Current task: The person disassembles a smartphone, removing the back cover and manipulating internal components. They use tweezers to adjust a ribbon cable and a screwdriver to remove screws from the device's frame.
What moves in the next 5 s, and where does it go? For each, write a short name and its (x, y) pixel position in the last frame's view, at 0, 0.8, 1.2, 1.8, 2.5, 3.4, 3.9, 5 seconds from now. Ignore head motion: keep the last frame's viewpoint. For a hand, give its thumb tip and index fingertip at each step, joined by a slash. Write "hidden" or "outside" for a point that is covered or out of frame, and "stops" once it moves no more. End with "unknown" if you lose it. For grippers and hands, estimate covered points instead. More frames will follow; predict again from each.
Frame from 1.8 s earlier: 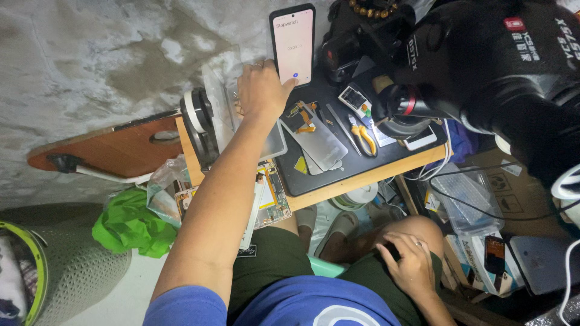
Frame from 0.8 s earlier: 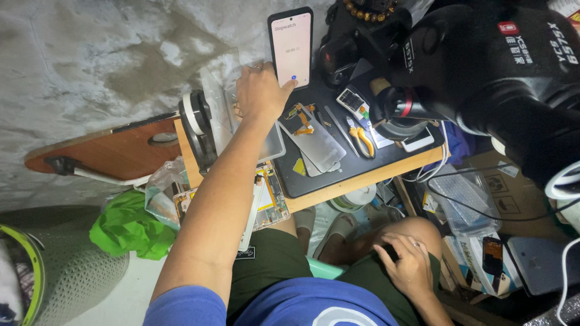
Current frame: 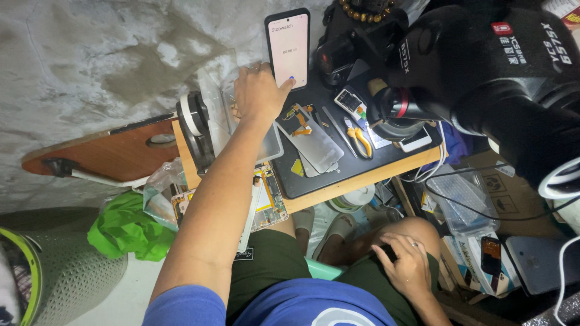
white phone screen panel: (250, 212) (250, 212) (250, 212) (238, 205) (260, 226) (319, 225) (331, 222) (311, 221)
left hand: (292, 83)/(271, 72) (281, 109)/(276, 85) (207, 215)/(199, 214) (254, 211)/(221, 182) (279, 235)/(244, 195) (319, 198)/(311, 210) (330, 197)/(325, 207) (320, 187)/(322, 186)
right hand: (375, 249)/(383, 238) (370, 248)/(379, 239) (354, 241)/(357, 239) (278, 222)/(278, 204) (295, 200)/(293, 182) (341, 195)/(336, 190) (347, 198)/(345, 191) (323, 187)/(334, 174)

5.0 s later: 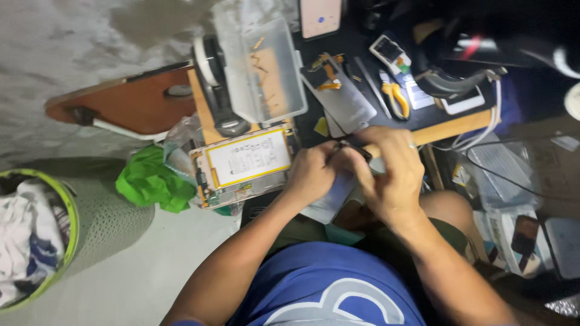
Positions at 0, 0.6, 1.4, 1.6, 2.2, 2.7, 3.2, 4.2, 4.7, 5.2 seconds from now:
white phone screen panel: (333, 188) (322, 198) (345, 167) (344, 168) (344, 170) (344, 171) (346, 168) (331, 203) (351, 207) (352, 212)
strip of clear tape: hidden hidden hidden hidden hidden (216, 127) (220, 133) hidden hidden (386, 189)
left hand: (345, 153)/(346, 152) (338, 150)/(340, 146) (345, 142)/(338, 151) (345, 143)/(338, 152) (344, 146)/(343, 152) (346, 143)/(338, 153) (344, 144)/(337, 153) (351, 158)/(351, 161) (362, 170)/(365, 173) (366, 177)/(366, 178)
right hand: (350, 152)/(363, 138) (185, 100)/(192, 94) (206, 123)/(210, 113) (204, 122)/(205, 102) (212, 118)/(213, 109) (212, 135)/(219, 128) (225, 132)/(225, 134) (344, 181)/(337, 179) (430, 190)/(428, 183) (401, 197)/(404, 161)

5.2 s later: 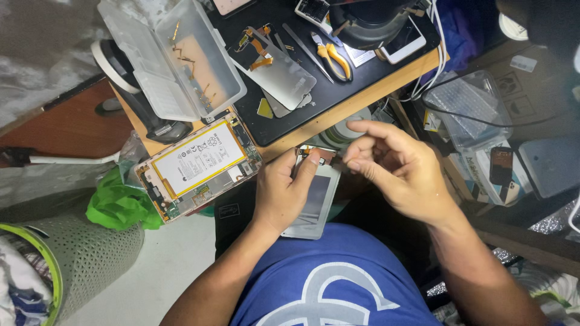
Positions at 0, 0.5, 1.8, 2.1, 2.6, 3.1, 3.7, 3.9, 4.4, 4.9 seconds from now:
white phone screen panel: (314, 194) (315, 198) (323, 168) (324, 168) (320, 168) (308, 159) (307, 152) (308, 151) (303, 149) (306, 160)
strip of clear tape: (339, 163) (341, 160) hidden hidden hidden hidden hidden hidden (315, 141) (358, 140)
left hand: (317, 154)/(320, 154) (318, 161)/(324, 160) (330, 171)/(317, 181) (331, 171)/(313, 184) (325, 167)/(307, 186) (317, 158)/(302, 175) (312, 152)/(297, 168) (313, 151)/(298, 168) (307, 146)/(291, 166) (306, 159)/(284, 175)
right hand: (356, 167)/(350, 128) (357, 169)/(347, 126) (340, 164)/(336, 134) (339, 166)/(340, 140) (334, 166)/(336, 141) (333, 158)/(329, 139) (323, 150)/(325, 144) (324, 151)/(323, 144) (335, 145)/(322, 133) (382, 131)/(363, 125)

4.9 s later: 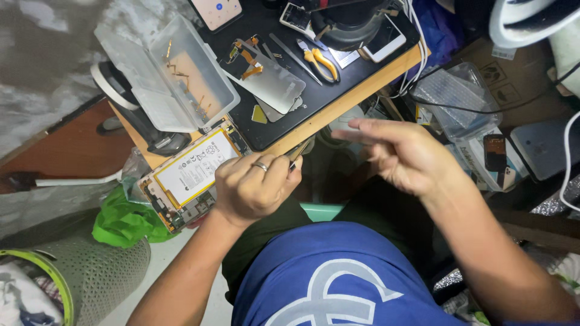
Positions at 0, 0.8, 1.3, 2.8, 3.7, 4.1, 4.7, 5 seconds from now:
white phone screen panel: (295, 158) (293, 182) (295, 186) (294, 193) (296, 191) (295, 193) (300, 191) (304, 192)
strip of clear tape: (346, 136) (309, 156) (300, 155) (306, 152) (303, 151) (302, 152) (306, 152) (308, 151)
left hand: (295, 158)/(276, 175) (287, 154)/(277, 170) (287, 151)/(283, 165) (280, 155)/(289, 155) (283, 150)/(292, 151) (285, 151)/(296, 153) (289, 155)/(288, 169) (294, 156)/(296, 166)
right hand: (368, 125)/(350, 120) (324, 159)/(325, 155) (310, 160)/(320, 154) (319, 150)/(323, 142) (316, 151)/(316, 158) (315, 150)/(317, 152) (320, 151)/(325, 134) (324, 155)/(326, 138)

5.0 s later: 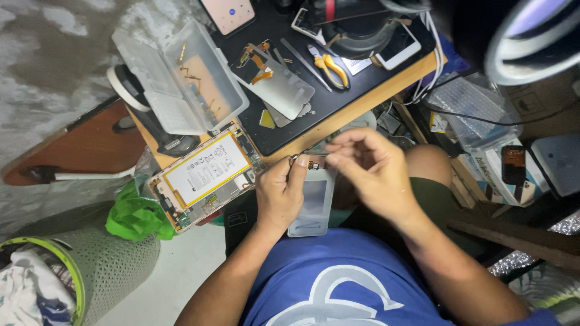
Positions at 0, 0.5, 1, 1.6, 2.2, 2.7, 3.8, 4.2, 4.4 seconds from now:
white phone screen panel: (312, 195) (316, 193) (318, 190) (315, 179) (320, 190) (324, 182) (316, 181) (306, 186) (288, 196)
left hand: (304, 158)/(306, 168) (307, 156)/(304, 171) (312, 158)/(300, 135) (307, 160)/(305, 151) (310, 150)/(313, 150) (313, 154)/(315, 146) (308, 149)/(312, 141) (298, 155)/(306, 146) (274, 163)/(285, 156)
right hand: (334, 159)/(336, 141) (332, 154)/(335, 135) (326, 157)/(330, 132) (322, 160)/(321, 150) (336, 139)/(326, 143) (335, 142)/(332, 140) (336, 140)/(335, 142) (324, 142)/(321, 146) (312, 148)/(310, 154)

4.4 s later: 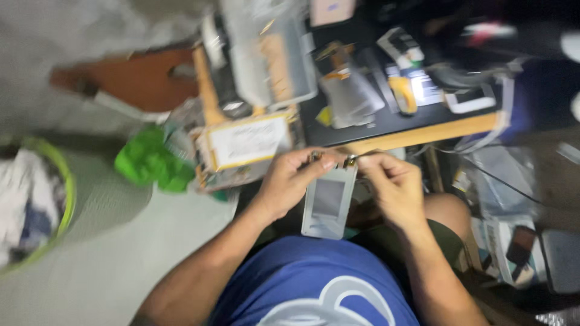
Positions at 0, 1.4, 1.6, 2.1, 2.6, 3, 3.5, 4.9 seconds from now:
white phone screen panel: (328, 197) (104, 177) (98, 170) hidden hidden hidden hidden hidden
opened tablet with exposed battery: (251, 149) (251, 149) (251, 149) (251, 149) (251, 149) (251, 149) (251, 149) (384, 169)
left hand: (331, 162)/(342, 159) (83, 185)/(79, 184) (93, 174)/(89, 175) (125, 169)/(111, 173) (137, 166)/(135, 167) (162, 164)/(129, 148) (170, 172)/(183, 168) (352, 177)/(350, 149)
right hand: (365, 160)/(358, 165) (348, 191)/(352, 188) (365, 197)/(371, 193) (356, 199)/(361, 195) (376, 207)/(382, 201) (390, 216)/(395, 209) (350, 179)/(348, 176) (440, 205)/(433, 194)

